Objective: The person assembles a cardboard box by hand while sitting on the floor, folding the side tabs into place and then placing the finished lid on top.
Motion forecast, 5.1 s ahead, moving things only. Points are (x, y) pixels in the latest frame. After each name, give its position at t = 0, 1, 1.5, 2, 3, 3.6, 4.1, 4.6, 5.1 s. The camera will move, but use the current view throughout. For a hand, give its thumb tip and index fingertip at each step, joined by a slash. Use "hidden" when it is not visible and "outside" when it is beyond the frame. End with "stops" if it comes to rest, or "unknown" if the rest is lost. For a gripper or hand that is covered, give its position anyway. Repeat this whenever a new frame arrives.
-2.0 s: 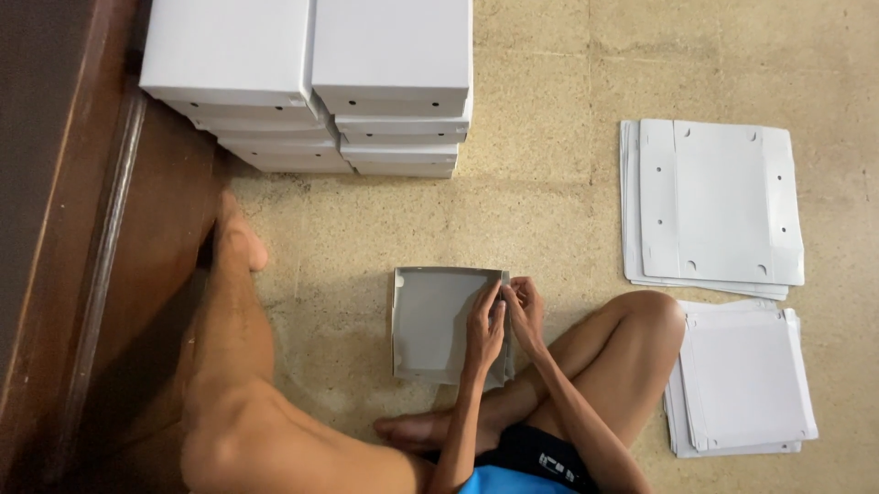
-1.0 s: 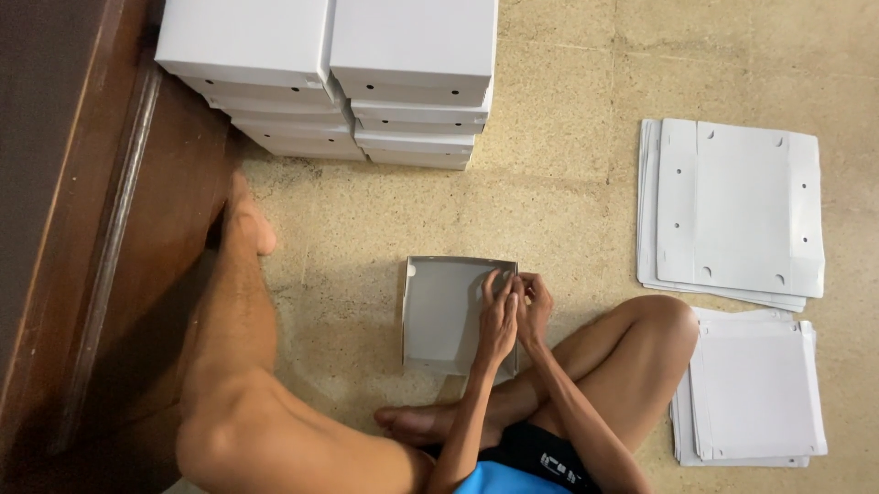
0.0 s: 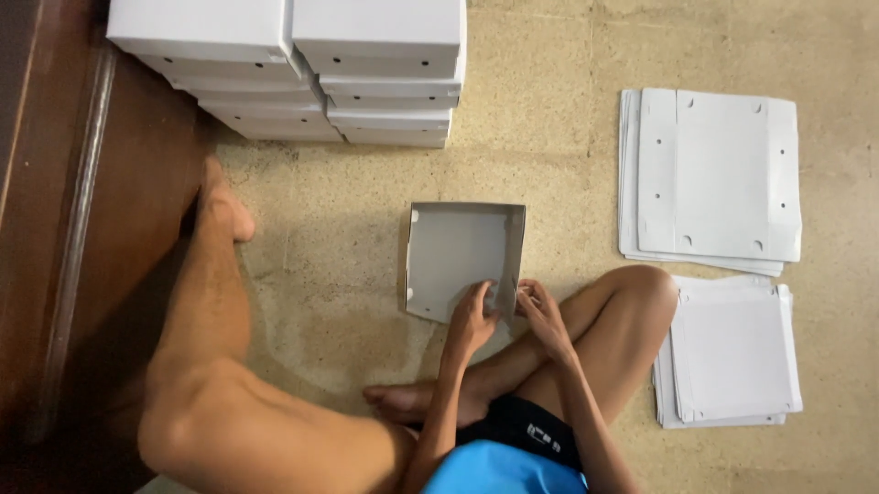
white cardboard box base: (464, 261) (456, 263) (454, 261) (452, 263) (451, 264) (469, 262) (447, 246) (397, 233) (395, 227)
left hand: (499, 311)/(494, 282) (510, 297)/(506, 287) (511, 294)/(508, 282) (508, 294)/(508, 280) (512, 301)/(508, 287) (479, 319)/(482, 287) (432, 285)/(399, 260) (404, 279)/(360, 269) (395, 272)/(354, 268)
right hand: (519, 291)/(513, 284) (523, 285)/(518, 279) (513, 289)/(518, 277) (516, 285)/(514, 280) (510, 286)/(509, 286) (539, 265)/(567, 249) (513, 267)/(518, 252) (471, 288)/(476, 255) (474, 288)/(475, 269)

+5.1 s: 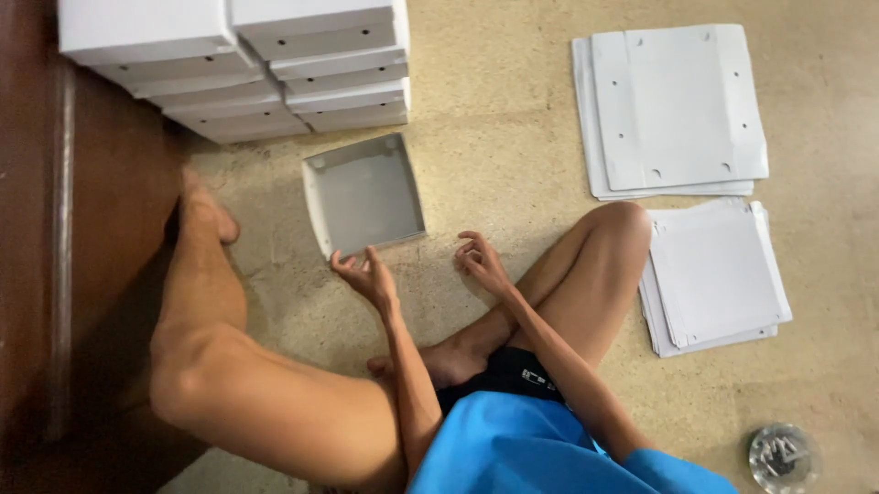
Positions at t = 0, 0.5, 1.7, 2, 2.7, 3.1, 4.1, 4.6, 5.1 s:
white cardboard box base: (364, 195) (346, 187) (318, 186) (314, 186) (325, 193) stops
white cardboard box lid: (717, 274) (717, 274) (717, 274) (717, 274) (717, 274) (722, 276) (728, 281) (733, 288) (801, 240)
left hand: (377, 246)/(338, 249) (384, 231)/(338, 234) (275, 188)/(253, 189) (359, 219)/(314, 220) (700, 248)/(720, 205) (678, 257)/(677, 213) (683, 255)/(689, 224) (702, 256)/(686, 240) (723, 203)/(681, 214)
right hand: (459, 254)/(457, 236) (464, 256)/(460, 247) (501, 242)/(497, 244) (524, 240)/(518, 240) (714, 329)/(724, 343) (702, 325)/(749, 339) (705, 329)/(750, 341) (712, 346)/(758, 357) (803, 313)/(812, 312)

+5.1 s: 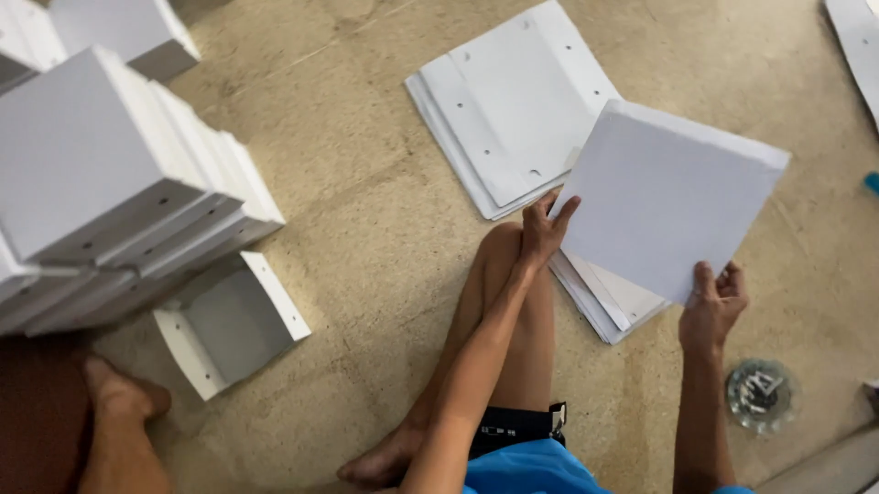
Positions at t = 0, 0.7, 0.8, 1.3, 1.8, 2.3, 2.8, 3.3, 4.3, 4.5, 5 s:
white cardboard box base: (231, 324) (231, 324) (231, 324) (231, 324) (231, 324) (231, 324) (231, 324) (231, 324) (229, 326) (229, 324) (177, 351)
white cardboard box lid: (666, 200) (371, 228) (380, 242) (382, 235) (382, 243) (382, 244) (386, 249) (389, 247) (376, 254) (376, 254) (369, 267)
left hand: (575, 200)/(548, 219) (288, 292)/(315, 280) (310, 304)/(322, 292) (337, 310)/(333, 298) (352, 326)/(343, 306) (377, 335)/(372, 323) (380, 324)/(372, 331) (387, 310)/(385, 319) (287, 325)/(269, 314) (288, 327)/(279, 316) (243, 339)/(226, 336)
right hand: (701, 263)/(708, 259) (419, 285)/(399, 278) (422, 298)/(404, 286) (367, 319)/(358, 298) (386, 311)/(377, 310) (394, 325)/(387, 315) (402, 321)/(403, 310) (393, 336)/(396, 331) (425, 303)/(424, 294) stops

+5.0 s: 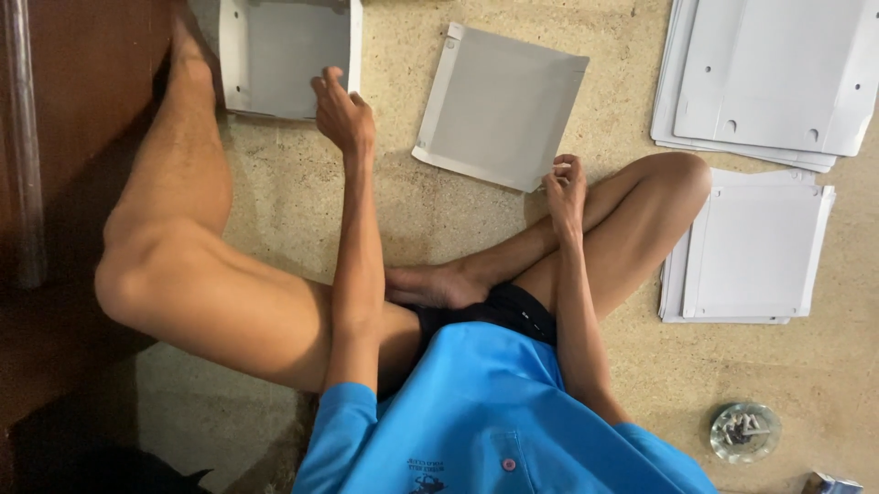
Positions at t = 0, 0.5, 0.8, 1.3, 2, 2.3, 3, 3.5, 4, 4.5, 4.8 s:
white cardboard box lid: (500, 107) (487, 108) (481, 111) (476, 104) (478, 103) (478, 103) (478, 104) (476, 108) (474, 106) (475, 112) (476, 133)
left hand: (350, 92)/(341, 76) (520, 202)/(519, 184) (520, 187)/(520, 175) (515, 176)/(515, 171) (517, 180)/(515, 173) (516, 180)/(514, 173) (513, 185)/(516, 174) (516, 185)/(518, 177) (514, 190)/(513, 180) (514, 192)/(512, 182) (510, 205)/(509, 188)
right hand: (551, 177)/(554, 163) (538, 178)/(542, 163) (534, 176)/(538, 162) (521, 173)/(526, 166) (520, 174)/(525, 171) (519, 175)/(523, 171) (519, 177)/(524, 171) (517, 178)/(520, 172) (516, 181)/(517, 174) (516, 181)/(514, 178) (534, 159)/(543, 150)

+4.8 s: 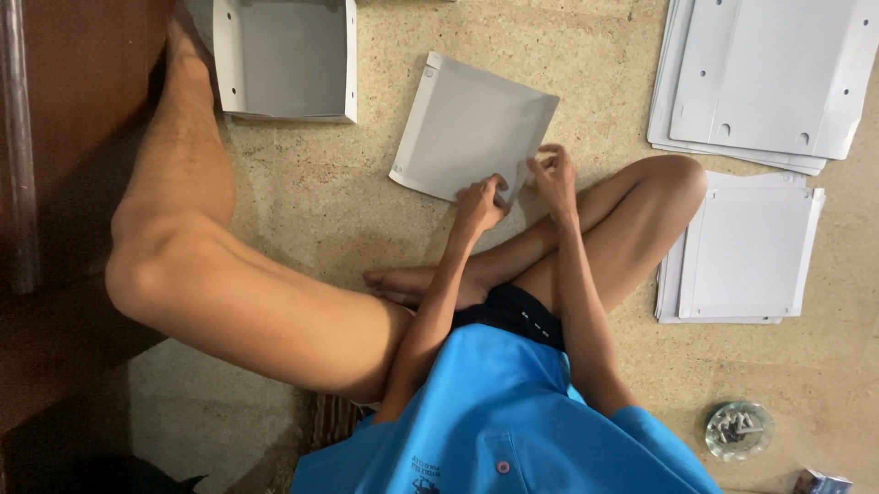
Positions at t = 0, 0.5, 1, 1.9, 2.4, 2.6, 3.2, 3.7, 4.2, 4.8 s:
white cardboard box lid: (472, 133) (467, 140) (461, 146) (461, 151) (461, 151) (460, 153) (466, 154) (471, 134) (468, 134) (478, 147)
left hand: (506, 205)/(505, 188) (546, 127)/(544, 95) (546, 114)/(545, 112) (537, 136)/(542, 126) (538, 136)/(543, 127) (539, 139)/(544, 128) (548, 149)/(555, 137) (552, 157)/(559, 146) (547, 156)/(551, 152) (553, 174)/(554, 171)
right hand: (530, 159)/(539, 150) (542, 139)/(545, 130) (537, 142)/(537, 131) (542, 138)/(545, 141) (542, 139)/(540, 131) (542, 134)/(539, 128) (553, 140)/(550, 138) (554, 149)/(554, 149) (553, 149)/(552, 150) (572, 147)/(570, 149)

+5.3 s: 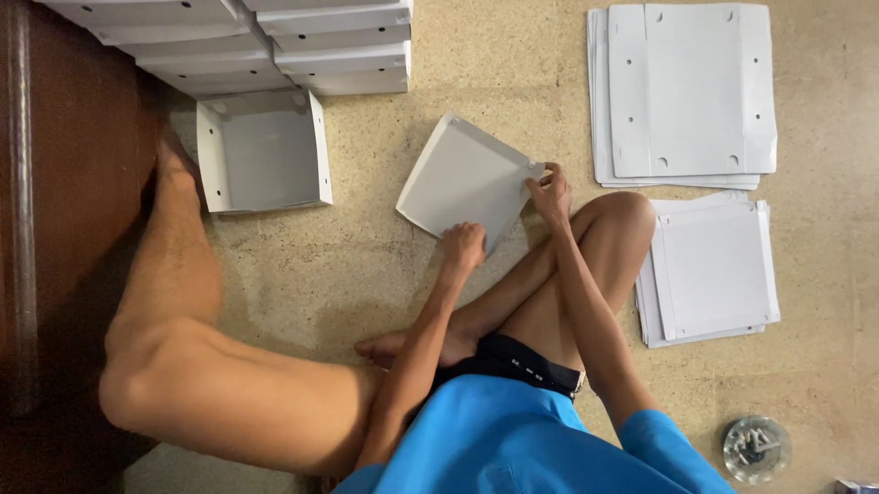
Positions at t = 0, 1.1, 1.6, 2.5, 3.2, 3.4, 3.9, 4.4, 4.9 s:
white cardboard box lid: (470, 187) (442, 192) (441, 194) (426, 180) (425, 180) (424, 181) (421, 189) (421, 201) (425, 204)
left hand: (477, 247)/(479, 249) (505, 230)/(496, 219) (506, 233)/(497, 224) (486, 219)/(488, 208) (482, 218)/(482, 208) (481, 219)/(482, 209) (476, 165)/(472, 129) (467, 137)/(465, 138) (464, 138)/(463, 134)
right hand: (528, 180)/(545, 165) (502, 217)/(512, 213) (506, 222)/(508, 212) (491, 218)/(498, 206) (491, 218)/(499, 207) (489, 218)/(496, 208) (473, 231)/(481, 217) (478, 237)/(486, 224) (483, 236)/(489, 222)

